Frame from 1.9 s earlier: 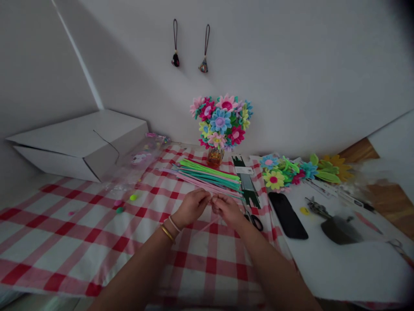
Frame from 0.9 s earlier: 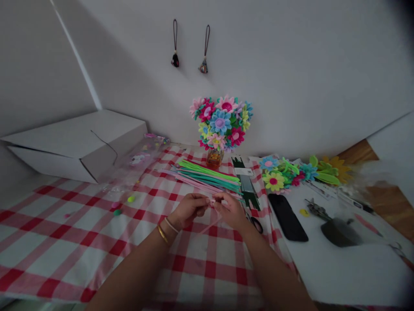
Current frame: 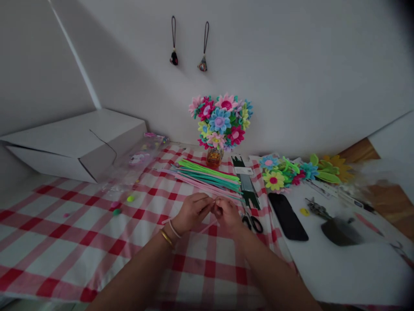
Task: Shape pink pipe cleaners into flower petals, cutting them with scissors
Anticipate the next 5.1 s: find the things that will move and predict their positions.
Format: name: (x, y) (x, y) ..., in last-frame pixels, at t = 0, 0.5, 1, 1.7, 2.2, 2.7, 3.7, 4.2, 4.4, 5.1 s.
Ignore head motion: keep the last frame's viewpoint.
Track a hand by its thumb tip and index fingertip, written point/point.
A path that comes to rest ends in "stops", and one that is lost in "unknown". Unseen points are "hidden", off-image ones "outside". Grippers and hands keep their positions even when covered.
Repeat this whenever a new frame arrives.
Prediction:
left hand: (213, 205)/(215, 206) (211, 198)/(210, 201) (207, 195)/(207, 201) (209, 195)/(209, 198) (210, 197)/(209, 199) (209, 199)/(209, 202) (211, 198)/(210, 201) (211, 202)/(209, 206) (212, 201)/(211, 205) (212, 198)/(212, 202)
right hand: (216, 202)/(218, 210) (214, 199)/(214, 200) (213, 200)/(213, 202) (214, 197)/(213, 200) (216, 200)/(212, 199) (216, 200)/(213, 199) (213, 201)/(210, 204) (212, 204)/(211, 203) (214, 202)/(213, 203) (215, 199)/(215, 197)

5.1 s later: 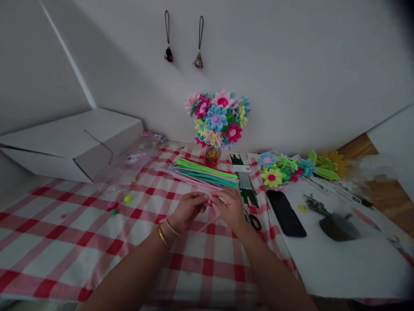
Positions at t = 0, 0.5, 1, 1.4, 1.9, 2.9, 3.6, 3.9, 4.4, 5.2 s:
right hand: (212, 198)/(212, 196) (212, 200)/(211, 205) (210, 201)/(208, 202) (209, 200)/(208, 201) (208, 200)/(206, 200) (209, 201)/(208, 201) (212, 197)/(211, 198) (211, 198)/(209, 198) (210, 201)/(207, 204) (208, 203)/(206, 204)

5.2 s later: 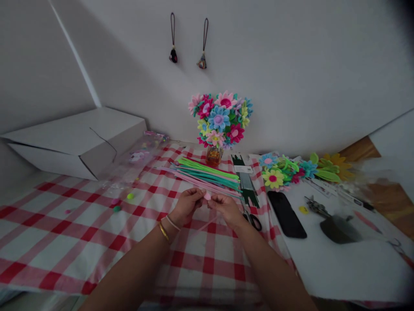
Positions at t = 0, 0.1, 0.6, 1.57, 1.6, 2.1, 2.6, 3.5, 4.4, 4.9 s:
pink pipe cleaner petal: (208, 196) (207, 196) (215, 191) hidden hidden hidden (209, 202) stops
short pink pipe cleaner piece: hidden hidden (195, 204) (202, 203) (202, 203) (205, 203) (203, 209) (205, 208) (201, 207) (199, 209)
left hand: (206, 190)/(205, 197) (206, 190)/(205, 197) (189, 195)/(187, 196) (200, 206)/(198, 207) (201, 207)/(198, 207) (206, 206)/(205, 207) (209, 201)/(208, 202) (211, 201)/(210, 204) (207, 205)/(207, 206) (205, 205)/(207, 207)
right hand: (209, 201)/(208, 203) (209, 201)/(208, 203) (217, 196)/(217, 194) (210, 201)/(206, 200) (208, 203)/(205, 202) (207, 205)/(206, 205) (211, 202)/(210, 200) (211, 201)/(210, 200) (213, 201)/(212, 199) (211, 204)/(208, 204)

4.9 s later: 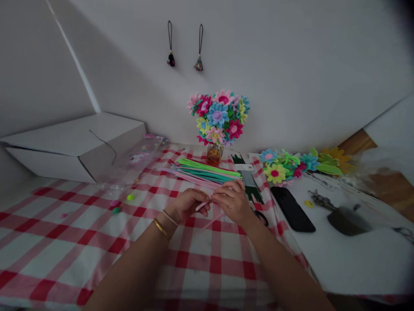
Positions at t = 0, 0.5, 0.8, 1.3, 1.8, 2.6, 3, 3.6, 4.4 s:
short pink pipe cleaner piece: (203, 205) (204, 208) (206, 208) (205, 211) (209, 200) (216, 183) (213, 183) (215, 184) (212, 189)
left hand: (209, 200)/(210, 202) (210, 203)/(211, 204) (211, 204)/(212, 205) (211, 207)/(211, 206) (213, 197)/(213, 200) (215, 193)/(218, 190) (215, 192)/(215, 189) (215, 194)/(214, 191) (212, 188)/(210, 192)
right hand: (215, 198)/(212, 199) (216, 199)/(212, 201) (217, 200)/(213, 202) (216, 203)/(214, 204) (216, 194)/(216, 196) (218, 192)/(216, 192) (217, 191)/(217, 192) (215, 195)/(215, 196) (219, 190)/(219, 193)

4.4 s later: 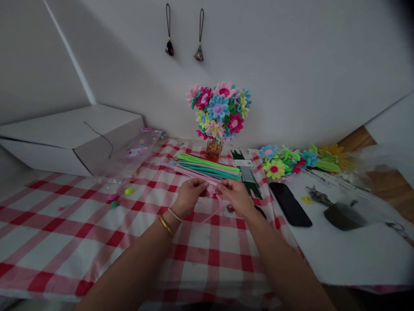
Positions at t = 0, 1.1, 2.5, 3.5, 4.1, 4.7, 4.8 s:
left hand: (211, 183)/(209, 187) (213, 192)/(212, 194) (214, 189)/(214, 194) (214, 187)/(213, 193) (211, 183)/(210, 187) stops
right hand: (218, 185)/(218, 188) (215, 195)/(216, 195) (216, 189)/(217, 197) (216, 192)/(216, 196) (216, 187)/(214, 188) stops

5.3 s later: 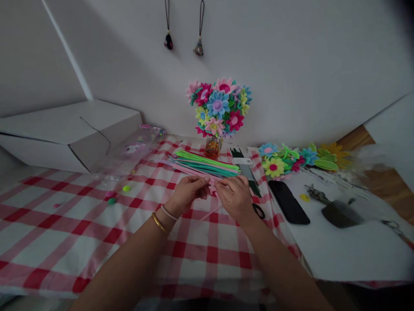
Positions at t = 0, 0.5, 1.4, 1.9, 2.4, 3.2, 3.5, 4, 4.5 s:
left hand: (210, 179)/(210, 186) (211, 181)/(212, 183) (206, 176)/(208, 182) (209, 180)/(209, 183) (211, 181)/(211, 185) (216, 187)/(217, 186) stops
right hand: (219, 186)/(214, 186) (215, 186)/(214, 185) (212, 186)/(211, 183) (214, 188)/(211, 183) (216, 184)/(214, 185) (220, 181)/(218, 178) (220, 181)/(219, 184) (219, 181)/(217, 188) (218, 184)/(218, 189)

